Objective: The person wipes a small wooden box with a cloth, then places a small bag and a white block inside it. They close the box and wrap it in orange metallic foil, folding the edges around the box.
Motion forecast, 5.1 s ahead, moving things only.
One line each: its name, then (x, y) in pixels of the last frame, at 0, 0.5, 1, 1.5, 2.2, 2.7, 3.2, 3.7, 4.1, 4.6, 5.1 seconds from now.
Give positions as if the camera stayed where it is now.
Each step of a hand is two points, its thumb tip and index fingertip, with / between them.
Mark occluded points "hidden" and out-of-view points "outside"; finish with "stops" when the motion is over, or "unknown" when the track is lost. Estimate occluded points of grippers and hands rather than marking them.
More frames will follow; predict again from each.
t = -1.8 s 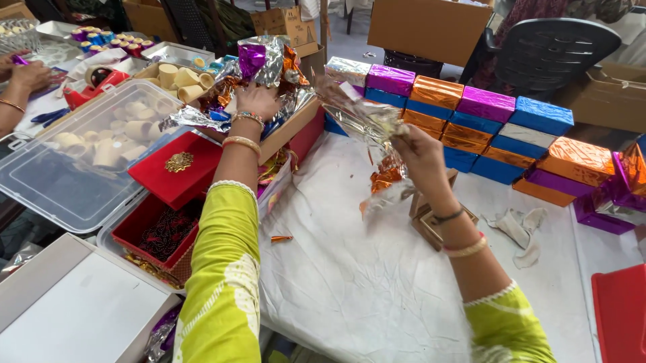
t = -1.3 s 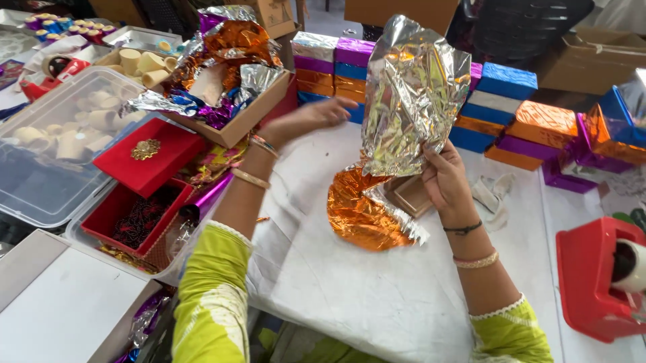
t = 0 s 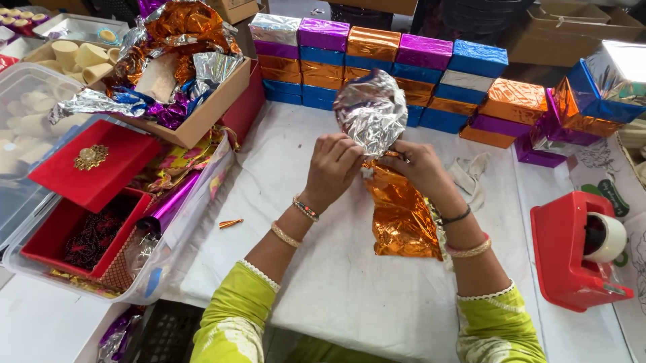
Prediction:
orange foil sheet with silver back: (371, 111) (373, 144) (366, 133) (375, 143) (351, 144) (301, 154) (299, 145) (267, 155) (266, 142) (264, 126) (264, 126)
orange foil sheet with silver back: (404, 214) (395, 220) (377, 223) (396, 227) (409, 221) (396, 206) (370, 188) (280, 127) (240, 163) (256, 167) (262, 162)
left hand: (366, 157)/(361, 152) (347, 154)/(347, 152) (334, 138)/(330, 133) (352, 180)/(360, 172) (332, 182)/(337, 176) (279, 198)/(272, 169) (270, 164)/(275, 151) (306, 196)/(295, 167) (302, 197)/(301, 172) (308, 194)/(305, 169) (301, 218)/(291, 197)
right hand: (384, 158)/(387, 150) (388, 169)/(385, 160) (393, 152)/(386, 146) (380, 183)/(377, 168) (395, 171)/(396, 163) (409, 153)/(404, 150) (394, 140)/(391, 138) (295, 98)/(292, 95) (277, 104)/(276, 100) (287, 128)/(288, 115) (270, 175)/(266, 149)

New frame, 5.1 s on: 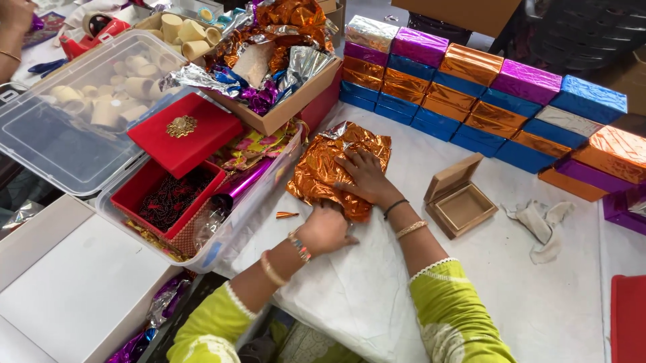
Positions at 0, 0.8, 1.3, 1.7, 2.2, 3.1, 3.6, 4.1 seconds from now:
white rectangular block: (253, 63) (253, 63) (253, 63) (253, 63) (253, 63) (253, 63) (237, 26) (350, 144)
bunch of crumpled colored foil sheets: (280, 30) (280, 30) (301, 16) (303, 17) (305, 15) (287, 12) stops
left hand: (358, 236)/(351, 211) (289, 37)/outside (287, 20)/outside (292, 8)/(285, 9) outside (255, 20)/outside (253, 43)/(213, 12) (357, 153)/(331, 125)

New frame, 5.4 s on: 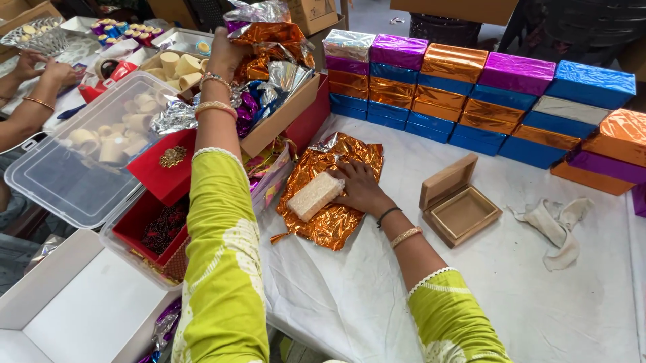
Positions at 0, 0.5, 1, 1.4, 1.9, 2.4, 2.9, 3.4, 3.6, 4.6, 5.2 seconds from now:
white rectangular block: (315, 196) (315, 196) (315, 196) (315, 196) (315, 196) (315, 196) (315, 196) (313, 197) (315, 199) (325, 163) (322, 169)
bunch of crumpled colored foil sheets: (268, 38) (224, 33) (197, 23) (224, 69) (236, 72) (224, 74) (241, 79) (238, 82) (235, 81) (224, 79) (234, 75)
left hand: (257, 50)/(250, 30) (200, 40)/(174, 16) (175, 32)/(158, 17) (211, 114)/(202, 90) (244, 120)/(236, 95) (98, 65)/(125, 86) (272, 103)/(260, 67) (263, 107)/(261, 81) (261, 109)/(259, 84) (281, 97)/(277, 94) (258, 127)/(259, 106)
right hand: (329, 202)/(327, 170) (328, 202)/(327, 171) (329, 203)/(326, 171) (326, 201)/(324, 169) (326, 202)/(325, 170) (326, 201)/(324, 169) (326, 203)/(325, 171) (328, 205)/(325, 169) (331, 206)/(322, 164) (332, 183)/(334, 153) (327, 188)/(330, 159)

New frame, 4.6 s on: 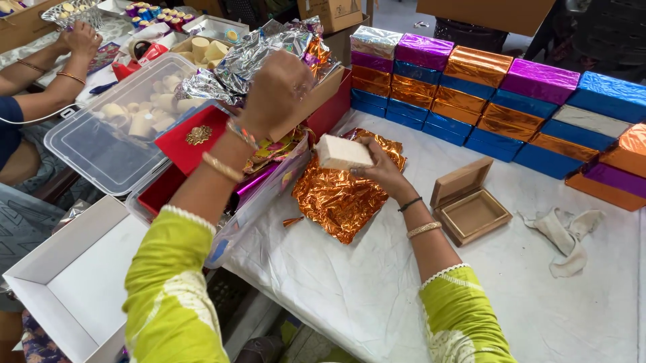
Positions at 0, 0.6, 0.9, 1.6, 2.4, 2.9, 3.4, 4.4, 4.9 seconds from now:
orange foil sheet with silver back: (345, 189) (345, 189) (345, 189) (345, 189) (345, 189) (368, 202) (399, 208) (439, 156) (452, 170)
white rectangular block: (343, 153) (339, 159) (327, 81) (296, 67) (289, 77) stops
bunch of crumpled colored foil sheets: (257, 61) (263, 60) (261, 61) (265, 55) (264, 73) stops
left hand: (309, 83)/(306, 79) (282, 113)/(284, 93) (294, 108)/(293, 87) (280, 79)/(279, 78) (381, 214)/(371, 180) (394, 214)/(389, 209) (377, 163)/(381, 153) (379, 216)/(393, 197) (361, 140)/(384, 148)
right hand: (349, 173)/(353, 144) (344, 177)/(349, 149) (324, 102)/(346, 76) (320, 65)/(317, 57) (395, 218)/(393, 211) (407, 200)/(413, 183) (442, 194)/(447, 191) (494, 182)/(490, 175) (488, 192)/(481, 180)

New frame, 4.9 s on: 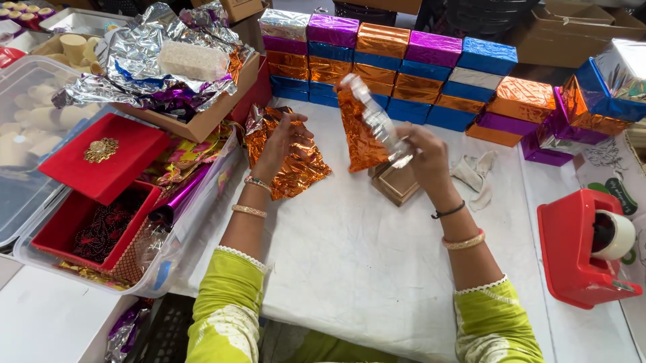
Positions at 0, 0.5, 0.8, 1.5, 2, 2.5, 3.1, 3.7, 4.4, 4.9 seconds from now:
orange foil sheet with silver back: (369, 126) (336, 186) (333, 182) (378, 171) (381, 171) (381, 195) (376, 200) (377, 198) (393, 193) (377, 198)
left hand: (283, 114)/(306, 121) (318, 164)/(323, 132) (317, 164)/(327, 148) (335, 166)/(342, 143) (340, 162)/(341, 149) (353, 161)/(354, 152) (351, 155)/(352, 152) (356, 152)/(355, 151) (357, 162)/(363, 158) (354, 156)/(355, 153)
right hand: (402, 142)/(395, 132) (370, 221)/(342, 191) (383, 152)/(378, 133) (420, 133)/(422, 135) (422, 136)/(430, 134) (367, 166)/(371, 155) (365, 165)/(367, 159) (366, 160)/(369, 158) (369, 161)/(371, 155) (365, 165)/(369, 161)

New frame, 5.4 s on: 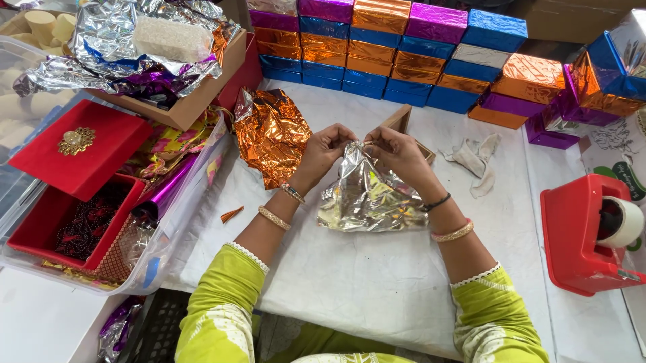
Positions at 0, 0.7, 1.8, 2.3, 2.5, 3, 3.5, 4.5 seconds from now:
orange foil sheet with silver back: (370, 192) (375, 182) (377, 192) (377, 191) (380, 193) (377, 197) (380, 200) (383, 185)
left hand: (351, 143)/(354, 141) (328, 126)/(331, 127) (347, 140)/(354, 131) (356, 147)/(354, 135) (355, 144)/(356, 132) (352, 140)/(353, 128) (369, 159)/(353, 124) (323, 169)/(336, 143)
right hand: (365, 152)/(366, 147) (368, 147)/(375, 142) (371, 151)/(371, 143) (364, 164)/(366, 143) (367, 165)/(367, 142) (367, 164)/(368, 145) (375, 139)/(375, 141) (401, 124)/(404, 126)

